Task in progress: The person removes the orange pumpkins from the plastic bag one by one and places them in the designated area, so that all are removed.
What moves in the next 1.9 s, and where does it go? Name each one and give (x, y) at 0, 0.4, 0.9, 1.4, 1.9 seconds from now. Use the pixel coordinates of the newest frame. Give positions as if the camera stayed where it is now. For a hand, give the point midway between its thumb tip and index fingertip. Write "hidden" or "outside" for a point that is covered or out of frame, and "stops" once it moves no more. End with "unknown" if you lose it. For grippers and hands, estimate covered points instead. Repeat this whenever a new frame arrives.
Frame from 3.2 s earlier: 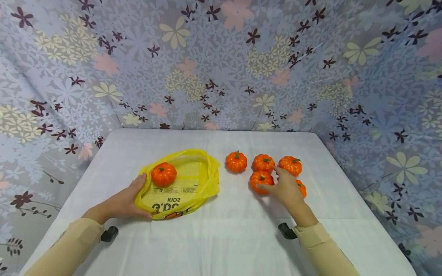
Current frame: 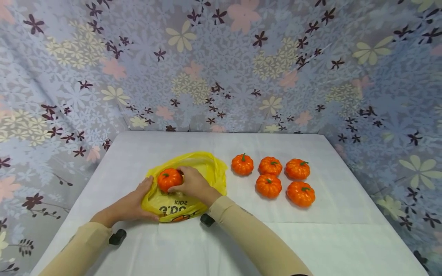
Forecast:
small orange pumpkin: (170, 180) (183, 174) (222, 169) (241, 176) (241, 183)
right hand: (178, 180) (191, 174) (231, 170) (248, 178) (248, 184)

